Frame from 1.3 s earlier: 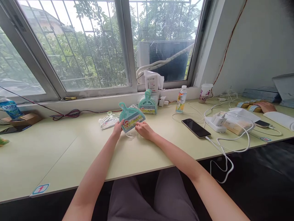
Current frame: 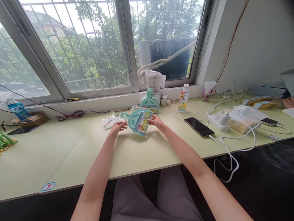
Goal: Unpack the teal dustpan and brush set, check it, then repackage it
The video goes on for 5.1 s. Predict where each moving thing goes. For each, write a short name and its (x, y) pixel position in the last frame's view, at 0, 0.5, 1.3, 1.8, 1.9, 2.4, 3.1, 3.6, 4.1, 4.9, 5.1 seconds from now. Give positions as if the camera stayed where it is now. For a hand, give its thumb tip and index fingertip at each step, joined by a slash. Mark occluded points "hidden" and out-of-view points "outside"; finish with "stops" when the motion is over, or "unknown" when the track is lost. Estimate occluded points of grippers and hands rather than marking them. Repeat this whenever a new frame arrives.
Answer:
teal dustpan: (138, 121) (138, 123) (138, 123) (146, 113) (147, 113) (142, 117) (142, 127) (144, 130) (137, 127) (139, 128) (146, 127)
teal hand brush: (137, 120) (136, 122) (137, 123) (144, 112) (146, 112) (140, 115) (141, 126) (143, 127) (159, 118) (161, 128) (155, 127)
colorful paper label card: (144, 123) (145, 124) (146, 123) (151, 116) (152, 116) (146, 119) (177, 118) stops
clear plastic bag: (135, 122) (130, 122) (126, 122) (111, 112) (108, 113) (111, 119) stops
left hand: (127, 121)/(127, 123) (120, 116)/(122, 119) (121, 118)/(121, 120) (116, 122)/(114, 121) (111, 123)/(107, 121) (127, 118)/(127, 117) (134, 121)/(136, 124) (138, 120)/(141, 121) (130, 122)/(131, 125) (129, 127)/(128, 132) (139, 128)/(138, 135)
right hand: (146, 120)/(147, 117) (146, 121)/(146, 116) (146, 120)/(147, 116) (153, 113)/(156, 111) (154, 113)/(157, 111) (149, 117)/(151, 115) (167, 109)/(160, 117) (144, 120)/(146, 123) (156, 109)/(155, 115) (156, 123)/(159, 123) (152, 121)/(154, 120)

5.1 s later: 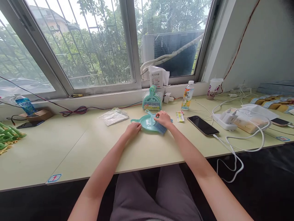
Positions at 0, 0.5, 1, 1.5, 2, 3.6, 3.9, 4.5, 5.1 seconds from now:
teal dustpan: (148, 124) (150, 125) (151, 123) (152, 123) (154, 125) (146, 124) (140, 121) stops
teal hand brush: (157, 124) (150, 124) (151, 122) (152, 122) (154, 124) (146, 123) (140, 120) stops
colorful paper label card: (180, 117) (180, 117) (180, 117) (180, 117) (180, 117) (180, 117) (179, 115) (159, 117) (153, 111)
left hand: (141, 125)/(140, 131) (139, 127)/(140, 118) (141, 126)/(142, 117) (141, 127)/(147, 125) (138, 126)/(145, 126) (141, 122)/(142, 121) (136, 119)/(136, 120) stops
right hand: (155, 118)/(156, 118) (149, 123)/(148, 122) (152, 122)/(149, 121) (151, 123)/(149, 122) (151, 124)/(149, 125) (159, 113)/(160, 114) (165, 118)/(168, 115) (165, 121)/(165, 116) (153, 115)/(151, 110)

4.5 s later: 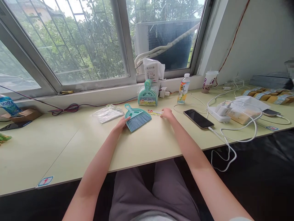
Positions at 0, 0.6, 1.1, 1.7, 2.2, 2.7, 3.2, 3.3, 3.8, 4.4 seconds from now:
teal dustpan: (137, 118) (137, 118) (136, 117) (136, 116) (135, 112) (137, 114) (138, 115) (138, 116) (137, 118) (138, 114)
teal hand brush: (136, 117) (136, 117) (135, 115) (135, 114) (134, 110) (135, 112) (136, 113) (136, 115) (135, 117) (136, 113)
colorful paper label card: (155, 113) (148, 107) (139, 121) (139, 121) (140, 116) (141, 116) (142, 116) (142, 117) (141, 120) (141, 116)
clear plastic bag: (107, 113) (107, 113) (107, 113) (107, 113) (107, 113) (107, 113) (111, 110) (114, 108) (113, 112) (127, 106)
left hand: (131, 117)/(132, 117) (132, 116)/(132, 117) (133, 117)/(134, 117) (135, 121)/(134, 117) (135, 117)/(130, 110) (125, 112)/(124, 110) (114, 118)/(120, 118) (115, 118)/(121, 119) (119, 121)/(121, 116) (124, 117)/(130, 112)
right hand: (161, 116)/(161, 111) (149, 110)/(146, 105) (146, 118)/(145, 116) (147, 118)/(146, 115) (141, 114)/(143, 113) (141, 115)/(143, 113) (143, 116)/(143, 114) (143, 116)/(144, 115) (141, 119)/(142, 116) (141, 116)/(143, 114)

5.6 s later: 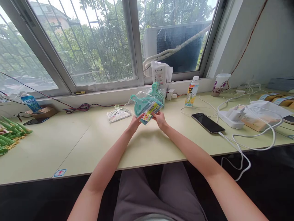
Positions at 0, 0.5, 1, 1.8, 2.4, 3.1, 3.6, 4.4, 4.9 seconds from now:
teal dustpan: (146, 107) (147, 107) (149, 105) (149, 102) (147, 107) (147, 107) (146, 106) (140, 112) (142, 113)
teal hand brush: (145, 106) (146, 106) (149, 104) (148, 101) (147, 105) (146, 105) (145, 105) (139, 111) (141, 112)
colorful paper label card: (150, 112) (149, 113) (152, 113) (151, 108) (150, 112) (150, 112) (149, 111) (142, 114) (144, 116)
clear plastic bag: (142, 103) (142, 103) (145, 102) (146, 100) (147, 104) (147, 105) (146, 105) (142, 112) (142, 113)
right hand: (150, 112)/(153, 111) (150, 112)/(153, 111) (159, 106)/(159, 108) (155, 109)/(156, 106) (153, 112)/(155, 110) (153, 111)/(154, 110) (153, 111)/(154, 109) (154, 115)/(153, 106) (154, 111)/(152, 112)

